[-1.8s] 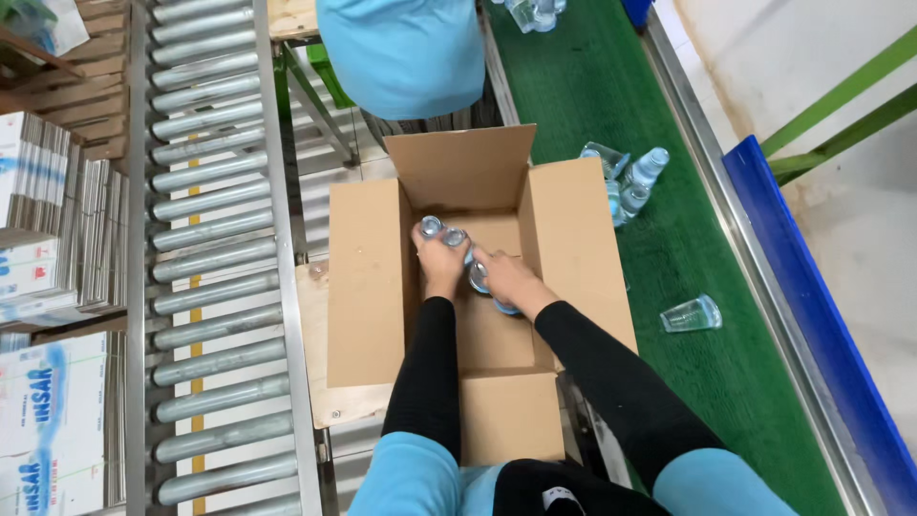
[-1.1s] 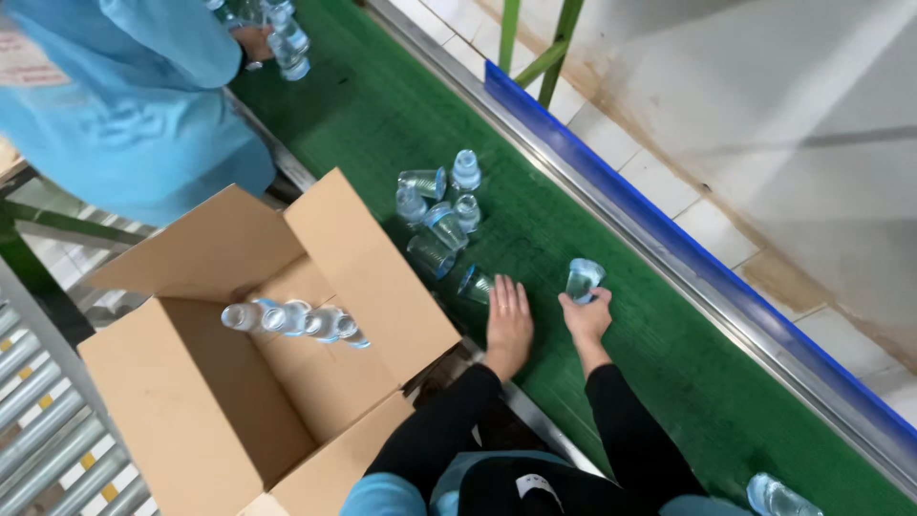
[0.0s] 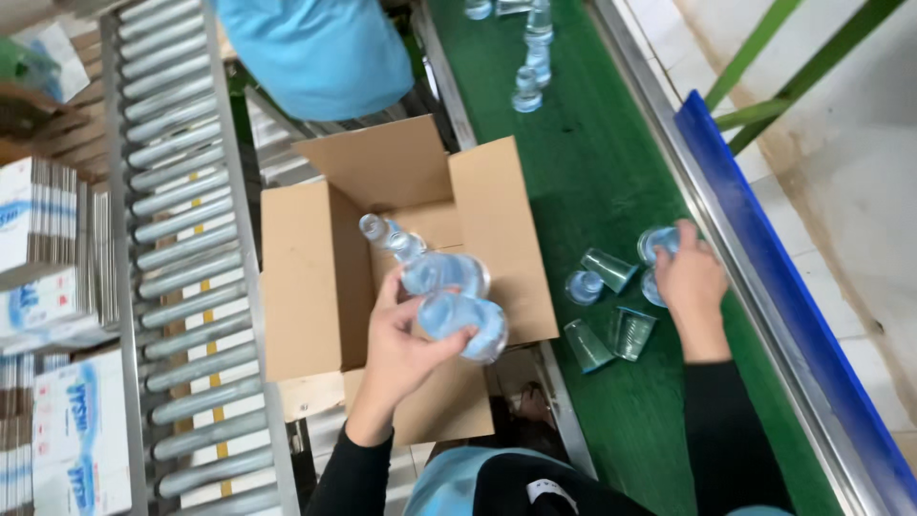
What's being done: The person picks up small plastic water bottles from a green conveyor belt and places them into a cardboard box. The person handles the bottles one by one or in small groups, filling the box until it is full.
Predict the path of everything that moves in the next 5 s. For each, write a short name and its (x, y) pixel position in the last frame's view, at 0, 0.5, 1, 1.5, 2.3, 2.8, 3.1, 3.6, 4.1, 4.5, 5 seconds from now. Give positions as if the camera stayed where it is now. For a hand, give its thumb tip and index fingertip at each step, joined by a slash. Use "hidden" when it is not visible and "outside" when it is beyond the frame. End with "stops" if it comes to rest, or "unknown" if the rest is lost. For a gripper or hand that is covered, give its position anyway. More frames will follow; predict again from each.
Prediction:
clear water cups with blue lids: (659, 262) (447, 302) (439, 306) (439, 306) (439, 306) (439, 306) (439, 306) (439, 306) (439, 306) hidden hidden
bunch of clear water cups: (453, 302) (413, 266) (389, 272) (389, 272) (389, 272) (389, 272) (389, 272) (389, 272) (389, 272) hidden hidden
bunch of clear water cups: (596, 277) (596, 277) (596, 277) (723, 413) (392, 322) (406, 316) (392, 324) (392, 324) (392, 324) hidden hidden
bunch of clear water cups: (610, 338) (610, 338) (641, 434) outside (410, 195) (430, 210) (425, 207) (425, 207) (425, 207) hidden hidden
bunch of clear water cups: hidden hidden hidden hidden (530, 223) (530, 223) (530, 223) (633, 291) (655, 279) (397, 213) (397, 215)
bunch of clear water cups: hidden hidden hidden hidden (524, 254) (524, 254) (629, 306) (672, 385) (694, 317) (522, 205) (435, 219)
left hand: (475, 342)/(455, 299) (442, 294)/(426, 261) (619, 435)/(594, 367) (686, 382)/(669, 396) (424, 360)/(417, 311) (409, 345)/(405, 345) (636, 343)/(646, 335) (641, 317)/(621, 303) (684, 338)/(637, 283) (427, 247)/(398, 229) (433, 256)/(410, 236)
right hand: (659, 260)/(682, 236) (453, 316)/(436, 292) (606, 453)/(634, 427) outside (415, 203)/(425, 161) (451, 224)/(465, 210) (624, 328)/(650, 309) (632, 409)/(658, 395) (677, 308)/(693, 309) (505, 283)/(527, 210) (489, 254)/(504, 222)

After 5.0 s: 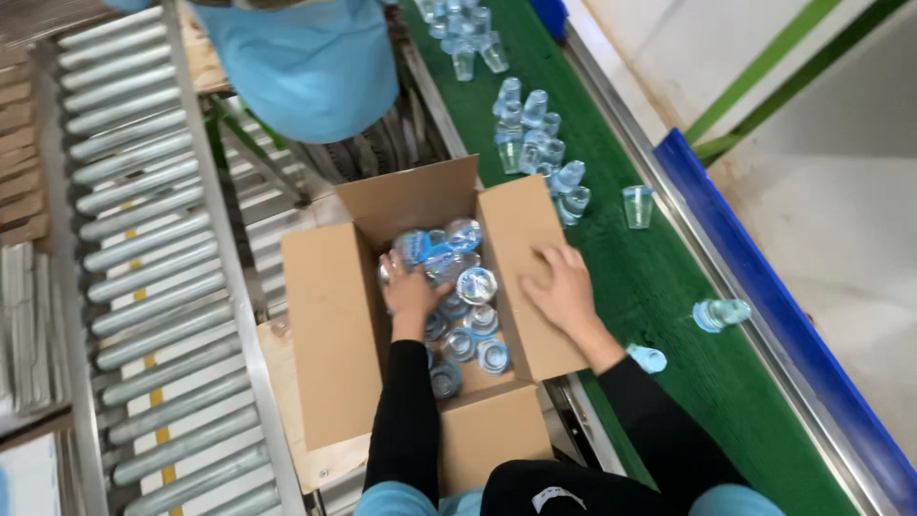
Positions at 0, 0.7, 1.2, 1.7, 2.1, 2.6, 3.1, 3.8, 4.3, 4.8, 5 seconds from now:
bunch of clear water cups: (570, 196) (638, 240) (684, 261) (429, 305) (394, 307) (390, 299) (408, 280) (410, 306) (410, 306) hidden hidden
clear water cups with blue lids: (646, 358) (701, 433) (753, 424) (455, 283) (443, 254) (493, 315) (473, 331) (456, 334) (456, 334) hidden hidden
bunch of clear water cups: hidden hidden hidden hidden hidden hidden (653, 392) (674, 458) (679, 437) (351, 459) (400, 410)
bunch of clear water cups: hidden hidden hidden (618, 340) (618, 340) (618, 340) (618, 340) outside (654, 505) (444, 404) (480, 352)
left hand: (453, 295)/(424, 275) (582, 248)/(562, 255) (638, 300)/(606, 266) (439, 333)/(392, 304) (456, 335)/(451, 331) (416, 290)/(417, 307) (456, 301)/(416, 267) (693, 473)/(649, 453) (684, 515)/(678, 431) outside/(365, 461) (451, 424)/(380, 385)
right hand: (521, 288)/(533, 256) (683, 457)/(704, 436) (766, 458)/(770, 440) (432, 348)/(452, 305) (443, 290)/(447, 268) (494, 369)/(529, 288) (466, 393)/(469, 355) outside outside/(642, 487) (421, 455)/(408, 360) (465, 398)/(466, 358)

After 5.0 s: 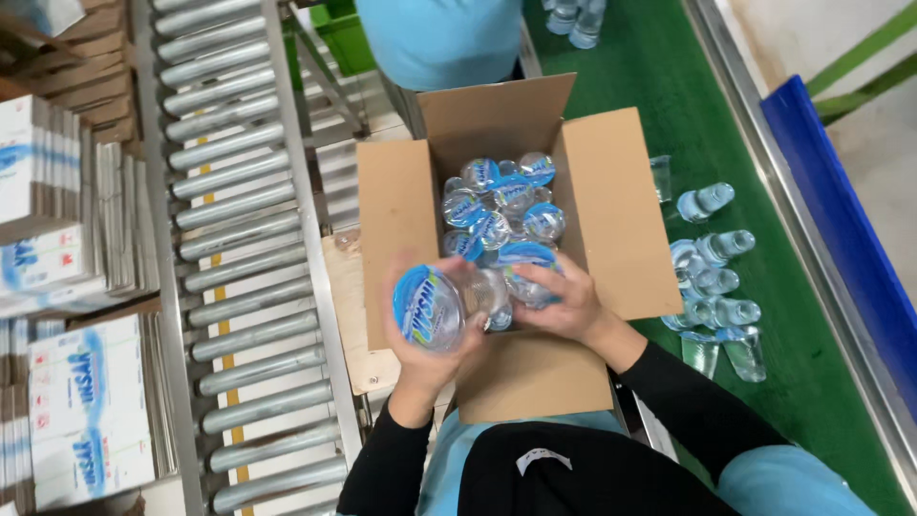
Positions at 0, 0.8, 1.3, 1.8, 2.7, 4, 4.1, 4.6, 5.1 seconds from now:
bunch of clear water cups: (444, 305) (483, 286) (483, 286) hidden hidden hidden hidden hidden hidden
bunch of clear water cups: (527, 272) (528, 317) (528, 317) hidden hidden hidden hidden hidden hidden
bunch of clear water cups: hidden (739, 351) (736, 410) (518, 246) (471, 199) (483, 186) stops
bunch of clear water cups: hidden (765, 395) (759, 474) (653, 264) (518, 190) (529, 213) stops
bunch of clear water cups: hidden hidden hidden (674, 143) (674, 143) (725, 286) (705, 290) (747, 374) (473, 278)
clear water cups with blue lids: hidden hidden hidden hidden (662, 217) (705, 403) (716, 426) (712, 434) (523, 278)
left hand: (493, 327)/(429, 277) (703, 408)/(700, 371) (728, 452)/(732, 421) (515, 281)/(515, 248) (467, 172)/(477, 155) (685, 298)/(701, 293) (672, 308)/(678, 304) (734, 415)/(709, 367) (502, 311)/(484, 289)
right hand: (504, 318)/(511, 277) (736, 464)/(753, 458) (711, 460)/(733, 447) (642, 269)/(690, 208) (508, 234)/(510, 174) (698, 423)/(705, 399) (708, 446)/(720, 423) (715, 428)/(736, 418) (521, 282)/(521, 253)

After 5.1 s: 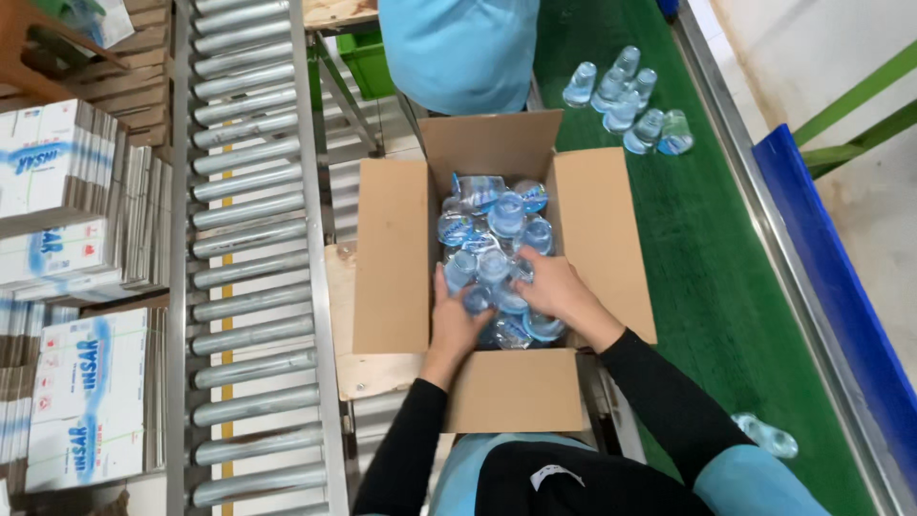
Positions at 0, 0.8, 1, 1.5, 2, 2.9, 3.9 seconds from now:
bunch of clear water cups: (480, 193) (480, 193) (489, 189) (466, 202) (439, 218) hidden hidden
bunch of clear water cups: (467, 281) (483, 259) (483, 259) (483, 259) (483, 259) hidden hidden
clear water cups with blue lids: (516, 287) (540, 281) (540, 281) (540, 281) (540, 281) hidden hidden
clear water cups with blue lids: (765, 436) (765, 436) (765, 436) outside (791, 348) (540, 126) (514, 332)
bunch of clear water cups: hidden (627, 138) (627, 138) (627, 138) (645, 240) (417, 216) (475, 295)
left hand: (495, 318)/(480, 295) (452, 257)/(466, 247) (483, 186)/(497, 173) (504, 195)/(506, 154) (637, 244)/(650, 229) (424, 251)/(388, 222) (475, 338)/(480, 330)
right hand: (514, 290)/(516, 263) (597, 294)/(601, 282) (762, 418)/(809, 423) outside (707, 369)/(743, 359) (588, 168)/(554, 149) (520, 355)/(539, 322)

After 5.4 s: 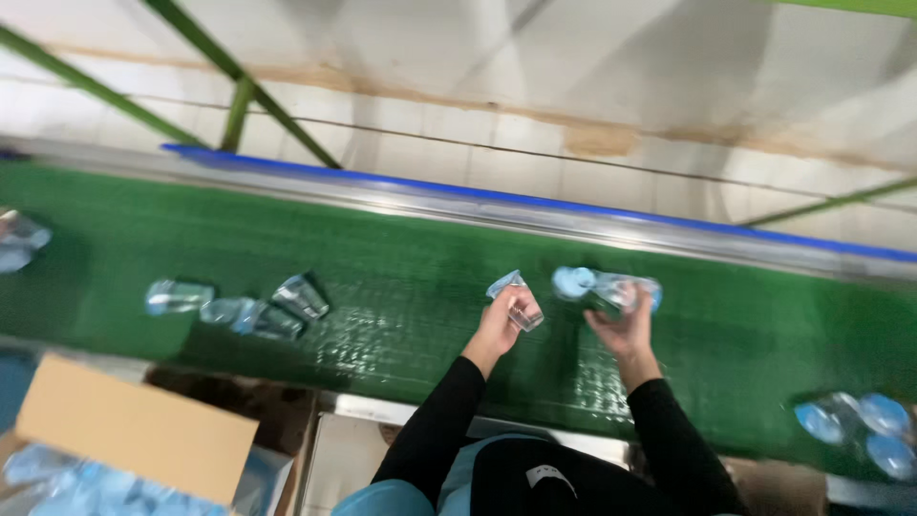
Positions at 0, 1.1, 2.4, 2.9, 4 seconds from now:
clear water cups with blue lids: (516, 301) (22, 399) (43, 403) stops
bunch of clear water cups: (608, 291) (38, 360) (86, 345) stops
bunch of clear water cups: hidden (265, 318) (383, 279) (135, 425) (118, 461)
bunch of clear water cups: hidden (325, 359) (542, 367) (192, 313) (159, 385)
clear water cups with blue lids: hidden hidden hidden (35, 226) (269, 225)
clear water cups with blue lids: hidden (39, 207) (39, 207) hidden (422, 272)
left hand: (531, 287)/(531, 293) (63, 395)/(30, 379) (410, 305)/(397, 288) (189, 431)/(139, 432) (328, 241)/(303, 197)
right hand: (643, 280)/(624, 300) (67, 418)/(77, 352) (523, 393)/(552, 387) (204, 373)/(199, 311) (426, 292)/(438, 273)

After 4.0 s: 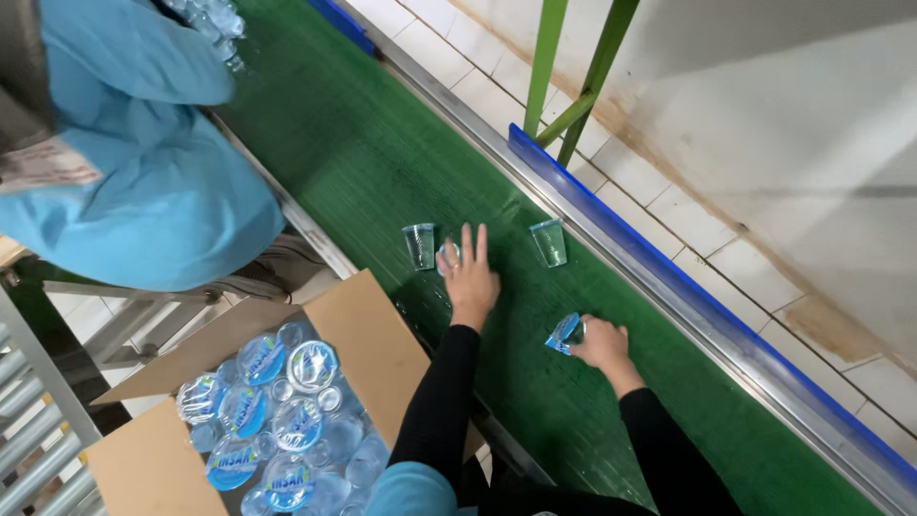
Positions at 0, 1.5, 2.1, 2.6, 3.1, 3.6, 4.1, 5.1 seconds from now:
open cardboard box: (272, 423) (272, 423) (272, 423) (272, 423) (272, 423) (354, 413) (261, 493) outside
clear water cups with blue lids: (450, 257) (332, 505) hidden hidden hidden hidden hidden hidden
clear water cups with blue lids: (567, 334) (387, 424) (352, 428) hidden hidden hidden hidden hidden
clear water cup: hidden hidden (237, 181) (318, 167) (334, 467) hidden hidden hidden
left hand: (493, 283)/(484, 231) outside (324, 489)/(243, 488) (340, 493)/(261, 490) (321, 506)/(253, 497) outside outside outside
right hand: (568, 357)/(580, 338) (380, 496)/(380, 446) (305, 262)/(308, 245) (338, 193)/(350, 143) (407, 369)/(369, 419) (429, 382)/(420, 351) outside outside

